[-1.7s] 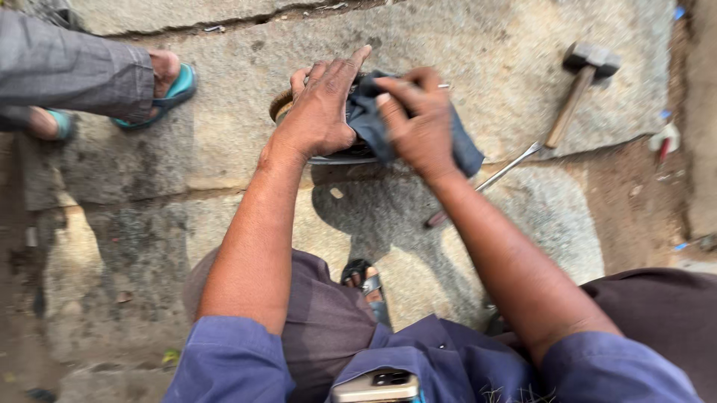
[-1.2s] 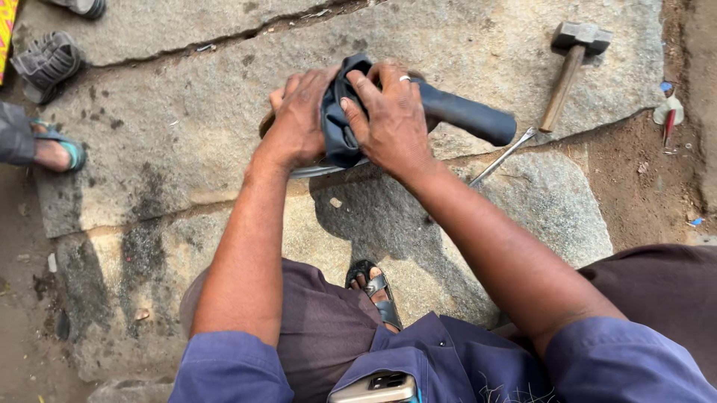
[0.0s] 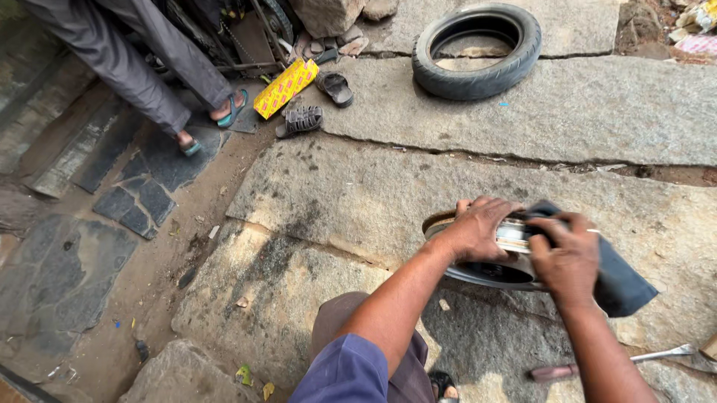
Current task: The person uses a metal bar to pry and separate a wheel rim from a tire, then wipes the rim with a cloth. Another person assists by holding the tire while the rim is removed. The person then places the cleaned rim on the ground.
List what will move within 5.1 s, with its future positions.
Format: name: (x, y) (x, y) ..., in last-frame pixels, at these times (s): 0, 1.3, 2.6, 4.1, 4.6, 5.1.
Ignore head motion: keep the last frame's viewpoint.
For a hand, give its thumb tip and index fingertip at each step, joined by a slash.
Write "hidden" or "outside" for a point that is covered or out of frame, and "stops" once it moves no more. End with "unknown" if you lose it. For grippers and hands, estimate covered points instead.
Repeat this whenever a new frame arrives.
silver wheel rim: (493, 246) (530, 255) (477, 238) hidden hidden (499, 239)
dark blue cloth: (588, 260) (636, 296) (541, 258) (427, 299) outside outside
left hand: (514, 268)/(518, 207) (483, 246)/(502, 201) (467, 243)/(475, 193) unknown
right hand: (546, 246)/(542, 233) (625, 274)/(623, 270) (542, 260)/(541, 259) (440, 286)/(440, 270) outside outside

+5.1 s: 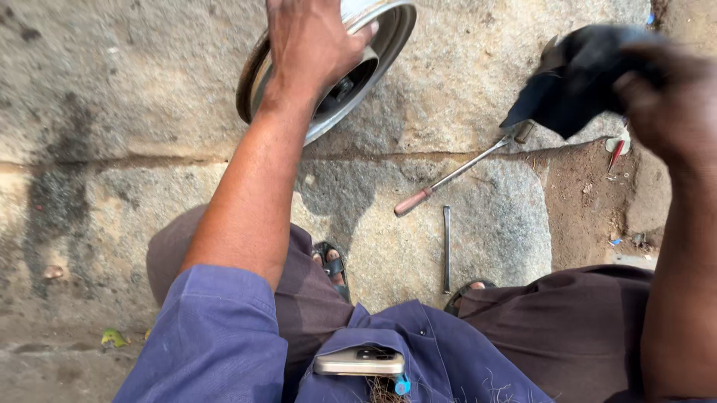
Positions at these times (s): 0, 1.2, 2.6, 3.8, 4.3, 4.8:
silver wheel rim: (330, 65) (339, 80) (334, 59) (351, 80) (363, 95) (355, 91)
dark blue cloth: (583, 81) (467, 117) (537, 117) stops
long screwdriver with reddish handle: (454, 176) (454, 176) (494, 205) (479, 204) stops
left hand: (378, 30)/outside (376, 64)/(312, 0) (375, 50)/(344, 28) (399, 105)/(380, 25) (362, 130)/(349, 18) (326, 134)/(305, 38)
right hand: (612, 83)/(623, 53) (487, 134)/(496, 96) (457, 229)/(468, 236) (445, 126)/(449, 134) (448, 69)/(439, 73) (472, 75)/(460, 74)

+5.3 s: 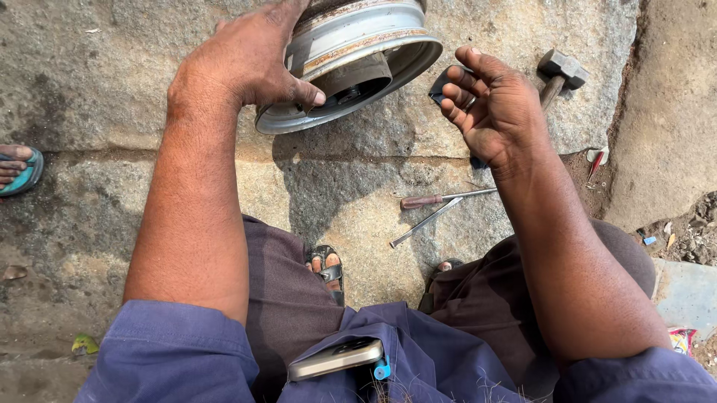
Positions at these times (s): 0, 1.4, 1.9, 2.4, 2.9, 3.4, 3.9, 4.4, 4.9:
silver wheel rim: (345, 62) (354, 52) (321, 54) (393, 84) (390, 101) (387, 73) (352, 81) (350, 86) (348, 90)
left hand: (317, 109)/outside (327, 91)/outside (288, 92)/(271, 31) (328, 16)/outside (286, 115)/(282, 127) (283, 75)/(273, 77) (268, 87)/(262, 76) (270, 99)/(261, 86) (358, 66)/(336, 10)
right hand: (475, 55)/(459, 55) (466, 46)/(445, 47) (439, 48)/(433, 48) (437, 64)/(412, 76) (467, 77)/(461, 82) (496, 74)/(460, 71) (435, 91)/(422, 107) (420, 112)/(413, 124) (420, 102)/(423, 92)

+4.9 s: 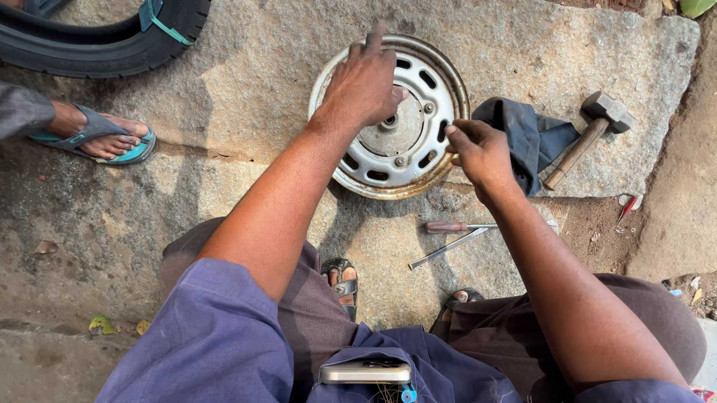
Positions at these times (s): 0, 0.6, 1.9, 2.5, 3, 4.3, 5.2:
left hand: (399, 96)/(385, 48) (384, 102)/(375, 68) (379, 98)/(368, 64) (376, 98)/(364, 66) (376, 102)/(365, 72) (377, 111)/(364, 79) (379, 108)/(356, 86)
right hand: (452, 132)/(457, 126) (423, 181)/(427, 159) (421, 183)/(424, 160) stops

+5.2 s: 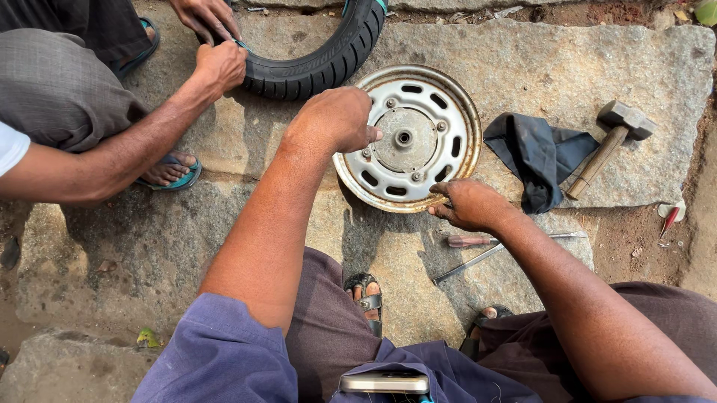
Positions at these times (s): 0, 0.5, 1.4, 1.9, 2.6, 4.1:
left hand: (377, 142)/(357, 124) (377, 142)/(354, 124) (366, 134)/(343, 117) (365, 134)/(343, 119) (367, 138)/(345, 123) (369, 148)/(355, 128)

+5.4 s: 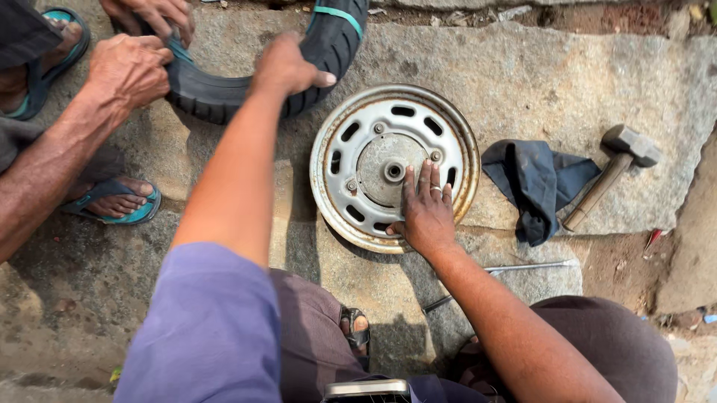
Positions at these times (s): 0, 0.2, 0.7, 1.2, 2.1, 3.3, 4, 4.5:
new black tire with green straps: (258, 39) (250, 60) (291, 132) (298, 120) (297, 114) (292, 128) stops
left hand: (329, 83)/(295, 41) (303, 130)/(279, 80) (342, 182)/(325, 152) (354, 167)/(337, 136) (347, 158)/(348, 151) (351, 165)/(356, 154) (347, 163)/(349, 158) (344, 161)/(350, 153)
right hand: (386, 234)/(410, 167) (385, 239)/(407, 171) (395, 200)/(413, 161) (392, 232)/(400, 186) (392, 232)/(401, 186) (388, 233)/(395, 187) stops

